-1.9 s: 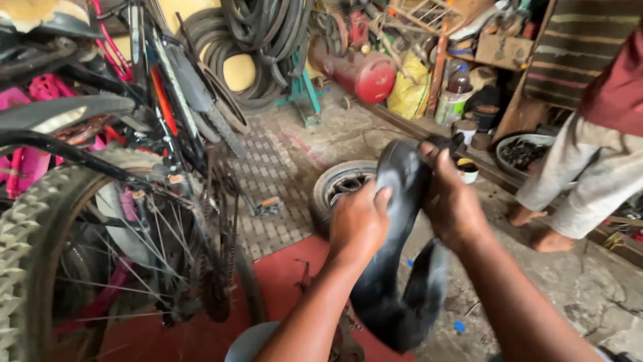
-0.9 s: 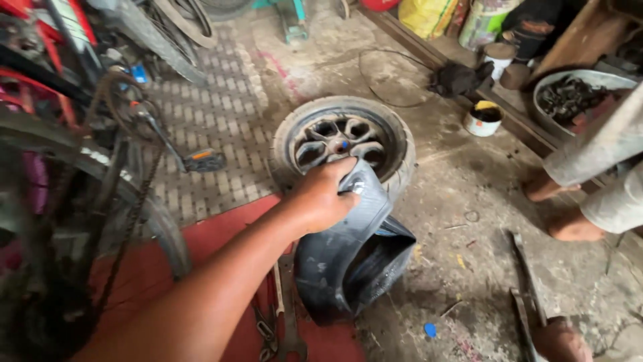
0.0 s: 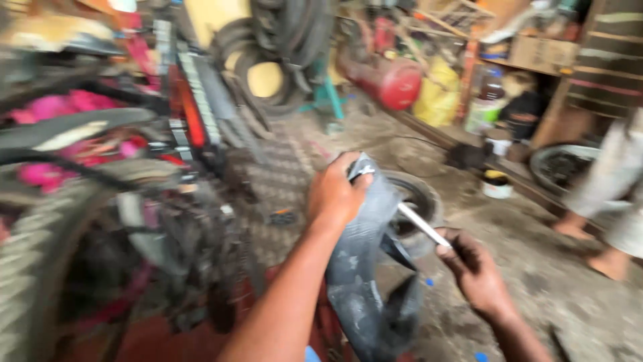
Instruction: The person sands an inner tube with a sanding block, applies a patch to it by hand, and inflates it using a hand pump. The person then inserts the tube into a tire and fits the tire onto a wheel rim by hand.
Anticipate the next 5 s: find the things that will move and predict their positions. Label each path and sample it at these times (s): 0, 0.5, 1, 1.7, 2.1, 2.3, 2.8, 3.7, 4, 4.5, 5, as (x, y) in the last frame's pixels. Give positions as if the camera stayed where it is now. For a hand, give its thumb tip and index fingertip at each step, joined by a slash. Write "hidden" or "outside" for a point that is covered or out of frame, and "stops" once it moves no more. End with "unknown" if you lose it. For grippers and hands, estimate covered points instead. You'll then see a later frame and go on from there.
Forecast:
black rubber inner tube: (370, 261) (238, 207) (188, 201) (219, 188) (217, 180) (211, 185) (208, 187) (212, 188) (211, 191) (210, 217) (265, 272)
long metal file: (432, 233) (438, 137) (347, 63) hidden hidden hidden hidden hidden hidden outside (467, 263)
left hand: (365, 176)/(355, 157) (181, 78)/(162, 58) (18, 128)/outside (116, 148)/(82, 103) (112, 133)/(85, 106) (113, 135)/(83, 108) (105, 138)/(57, 101) (114, 137)/(48, 101) (98, 130)/(39, 113) (68, 135)/(24, 120) (277, 166)/(264, 152)
right hand: (439, 248)/(434, 237) (432, 186)/(424, 189) (355, 115)/(340, 106) outside outside outside outside outside outside outside/(212, 27) (463, 279)/(468, 288)

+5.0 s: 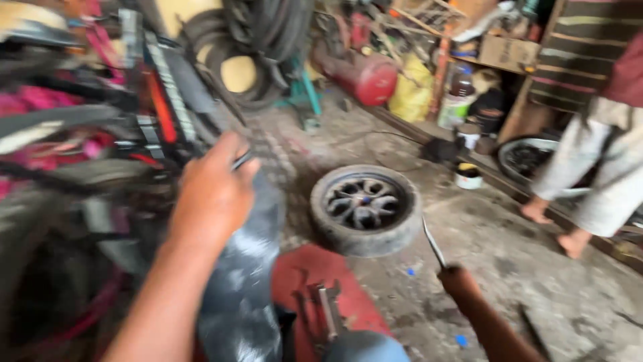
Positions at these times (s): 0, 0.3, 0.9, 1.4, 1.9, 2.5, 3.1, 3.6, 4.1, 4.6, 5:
black rubber inner tube: (241, 271) (307, 254) (341, 222) stops
long metal file: (437, 251) (470, 320) hidden hidden hidden hidden (507, 311) stops
scooter wheel with tire and alloy rim: (365, 209) (365, 209) (366, 200) (373, 200) (404, 235) (383, 236) (392, 232) (381, 235) (397, 237) (416, 211) (412, 217)
left hand: (252, 163)/(238, 149) (268, 204)/(254, 194) (391, 251)/(380, 226) (402, 217)/(382, 199) (405, 185)/(401, 192) (373, 192)/(373, 198) (382, 183)/(382, 192) (365, 190)/(374, 200) (386, 201)/(360, 172) (394, 170)/(373, 143) (398, 197)/(381, 158)
right hand: (433, 267)/(438, 275) (479, 328)/(481, 324) (423, 261)/(422, 233) (446, 255)/(454, 223) (449, 225)/(453, 195) (416, 269)/(410, 231) (403, 259)/(468, 218) (389, 278)/(421, 211) (457, 238)/(482, 200) (396, 268)/(401, 219) (424, 162)/(414, 151)

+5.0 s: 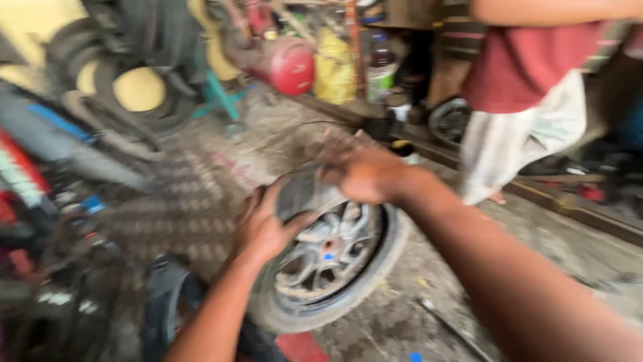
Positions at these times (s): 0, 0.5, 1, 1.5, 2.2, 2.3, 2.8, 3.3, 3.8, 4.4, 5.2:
scooter wheel with tire and alloy rim: (327, 246) (340, 252) (345, 246) (341, 245) (342, 244) (346, 243) (342, 239) (356, 237) (364, 258) (385, 240) (369, 241)
left hand: (314, 220)/(286, 177) (343, 225)/(309, 180) (340, 226)/(307, 180) (344, 241)/(304, 177) (336, 239)/(298, 176) (336, 240)/(299, 177) (337, 244)/(300, 173) (346, 248)/(311, 175) (365, 244)/(335, 172) (367, 235)/(342, 166) (353, 252)/(321, 175)
right hand: (323, 178)/(314, 163) (333, 175)/(317, 149) (330, 206)/(331, 158) (336, 208)/(334, 172) (390, 168)/(394, 144) (385, 170)/(392, 145) (335, 169)/(374, 95) (407, 188)/(393, 197) (416, 182)/(392, 203) outside (458, 147)/(478, 106)

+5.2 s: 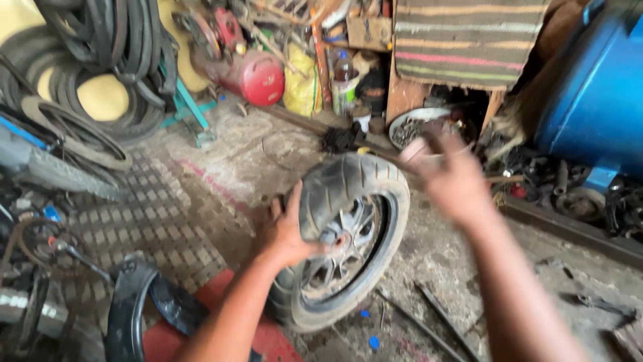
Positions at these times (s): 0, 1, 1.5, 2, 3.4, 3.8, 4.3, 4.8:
scooter wheel with tire and alloy rim: (340, 241) (348, 244) (347, 243) (345, 241) (341, 236) (336, 226) (334, 214) (327, 213)
left hand: (325, 252)/(294, 180) (330, 211)/(308, 183) (340, 213)/(327, 185) (330, 229)/(308, 179) (321, 230)/(293, 177) (304, 208)/(283, 173) (304, 205)/(282, 163) (297, 189)/(279, 157)
right hand: (412, 153)/(428, 119) (347, 222)/(371, 180) (348, 217)/(364, 189) (353, 232)/(334, 198) (357, 203)/(360, 197) (311, 251)/(318, 205) (328, 312)/(311, 271) (364, 328)/(365, 281)

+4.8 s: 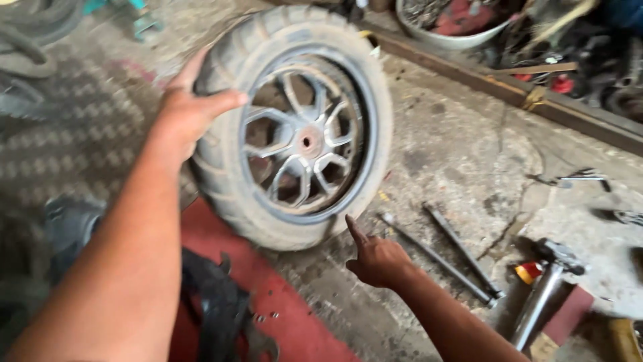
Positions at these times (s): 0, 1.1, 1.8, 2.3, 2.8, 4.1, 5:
scooter wheel with tire and alloy rim: (296, 133) (281, 145) (277, 145) (283, 144) stops
left hand: (243, 99)/(212, 48) (226, 136)/(184, 88) (223, 139)/(182, 90) (228, 141)/(186, 92) (231, 141)/(187, 92) stops
right hand: (351, 266)/(352, 213) (356, 179)/(382, 147) (350, 169)/(377, 142) (357, 164)/(380, 129) (356, 159)/(384, 128) (347, 162)/(384, 132) (355, 160)/(388, 130)

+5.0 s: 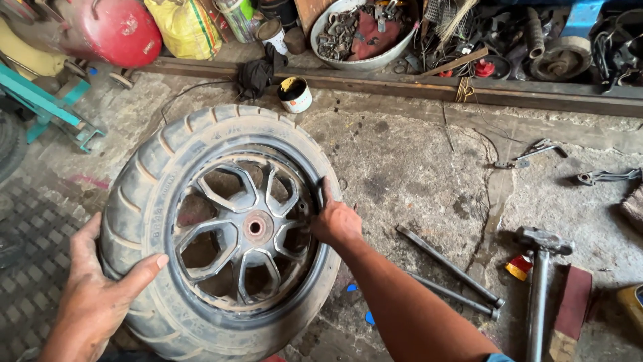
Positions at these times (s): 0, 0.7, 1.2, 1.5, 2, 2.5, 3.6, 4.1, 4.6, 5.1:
scooter wheel with tire and alloy rim: (227, 231) (228, 231) (226, 232) (225, 234) (225, 283) outside (251, 332) (244, 321) (239, 330) (247, 321)
left hand: (164, 258)/(104, 220) (160, 258)/(104, 220) (160, 258)/(104, 221) (160, 263)/(95, 218) (188, 291)/(107, 229) (38, 334)/(74, 242) (269, 314)/(161, 239) (267, 313)/(164, 239) (263, 320)/(156, 242) (267, 319)/(161, 239)
right hand: (311, 216)/(335, 175) (313, 216)/(331, 175) (308, 214)/(330, 176) (274, 196)/(321, 124) (163, 279)/(60, 98) outside/(205, 205) outside/(63, 235) outside outside/(75, 219) outside/(98, 173)

